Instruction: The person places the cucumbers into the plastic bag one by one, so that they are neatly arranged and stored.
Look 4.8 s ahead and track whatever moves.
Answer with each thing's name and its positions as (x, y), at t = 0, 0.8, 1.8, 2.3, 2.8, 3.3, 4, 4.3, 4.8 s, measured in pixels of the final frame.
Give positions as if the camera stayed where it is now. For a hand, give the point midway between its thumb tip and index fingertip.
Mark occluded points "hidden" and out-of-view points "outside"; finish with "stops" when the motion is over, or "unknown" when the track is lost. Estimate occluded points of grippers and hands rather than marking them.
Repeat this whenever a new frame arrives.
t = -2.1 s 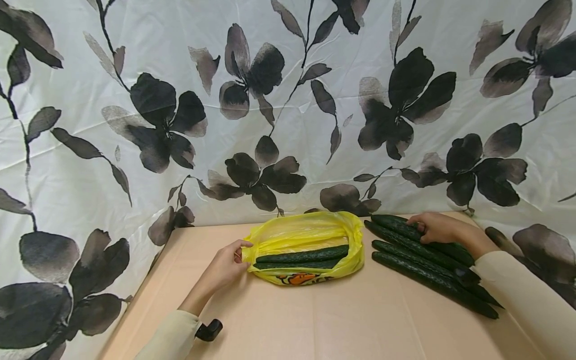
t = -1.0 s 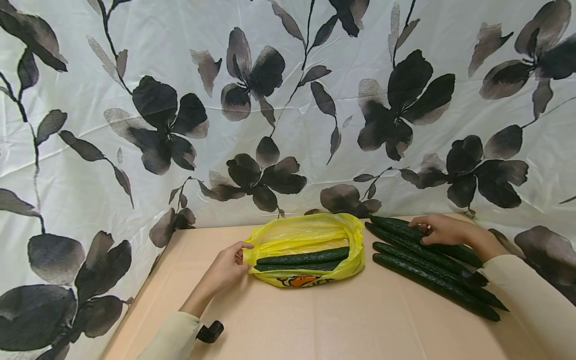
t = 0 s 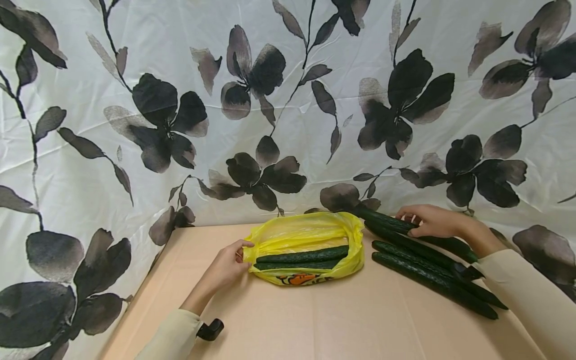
dark green cucumber: (408, 229) (387, 223) (349, 212) (331, 211) (307, 214) (304, 225) (306, 234) (305, 237) (303, 244)
right hand: (400, 228) (378, 222) (343, 213) (325, 213) (306, 217) (303, 227) (307, 237) (305, 241) (302, 246)

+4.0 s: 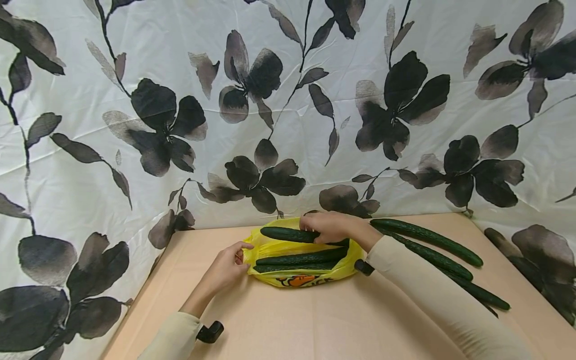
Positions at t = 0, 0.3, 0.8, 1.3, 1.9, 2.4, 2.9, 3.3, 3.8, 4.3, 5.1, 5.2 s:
right hand: (306, 239) (304, 243) (301, 248) (299, 247) (304, 246) (327, 238) (356, 229) (381, 228) (403, 230) (410, 231) (415, 229) (415, 230)

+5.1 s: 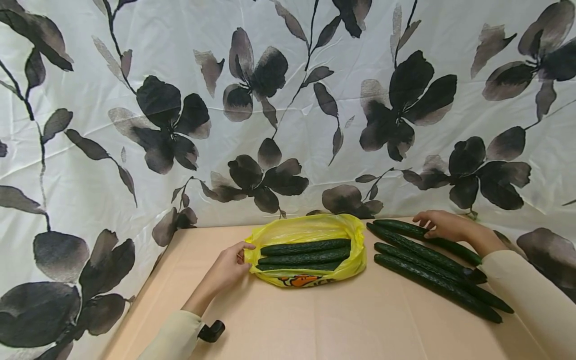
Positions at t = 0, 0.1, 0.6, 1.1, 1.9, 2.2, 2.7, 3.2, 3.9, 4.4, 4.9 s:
curved dark green cucumber: (432, 237) (432, 237) (431, 236) (432, 235) (432, 236) (432, 237) (434, 239) (435, 237) (425, 231) (414, 224) (398, 219)
right hand: (419, 231) (419, 231) (419, 232) (421, 233) (422, 235) (423, 237) (425, 240) (425, 238) (412, 230) (403, 227) (388, 222)

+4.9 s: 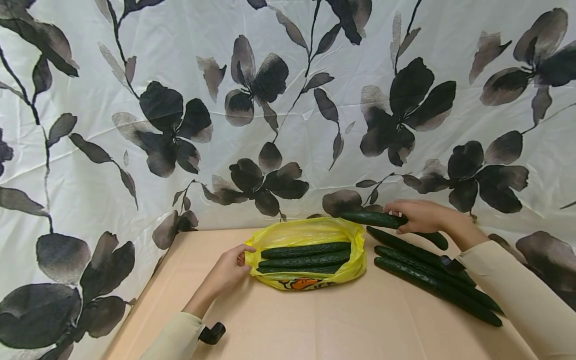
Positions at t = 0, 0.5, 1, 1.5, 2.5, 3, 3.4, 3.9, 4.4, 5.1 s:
curved dark green cucumber: (399, 222) (380, 218) (362, 215) (345, 212) (308, 216) (297, 220) (307, 228) (305, 236) stops
right hand: (388, 225) (372, 221) (356, 219) (340, 217) (306, 219) (296, 225) (305, 230) (304, 237) stops

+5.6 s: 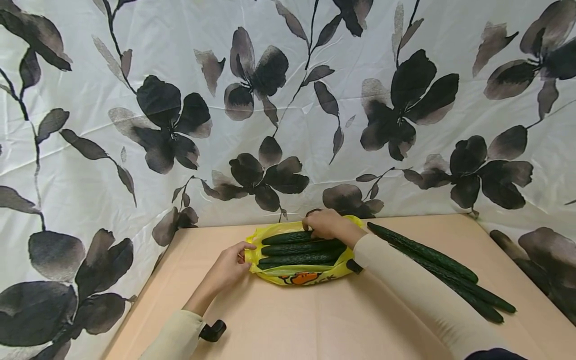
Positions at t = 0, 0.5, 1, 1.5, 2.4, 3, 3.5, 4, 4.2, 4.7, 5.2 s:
dark green cucumber with pointed tip: (423, 250) (423, 250) (423, 250) (423, 250) (423, 250) (423, 250) (424, 252) (424, 252) (424, 252) (422, 248) (413, 237)
right hand: (307, 236) (310, 236) (322, 236) (350, 229) (402, 239) (413, 248) (417, 251) (417, 251) (417, 252) (417, 247) (410, 239)

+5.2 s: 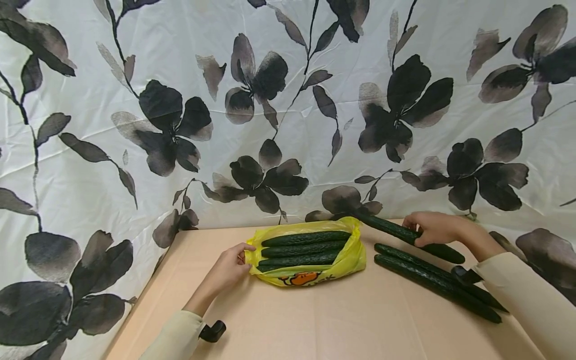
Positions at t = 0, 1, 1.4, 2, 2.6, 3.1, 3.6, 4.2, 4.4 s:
dark green cucumber with pointed tip: (409, 236) (364, 214) (344, 209) (316, 208) (302, 227) (301, 243) (298, 242) (299, 258) (299, 258)
right hand: (408, 239) (366, 217) (350, 214) (325, 217) (305, 234) (308, 249) (302, 248) (305, 258) (305, 260)

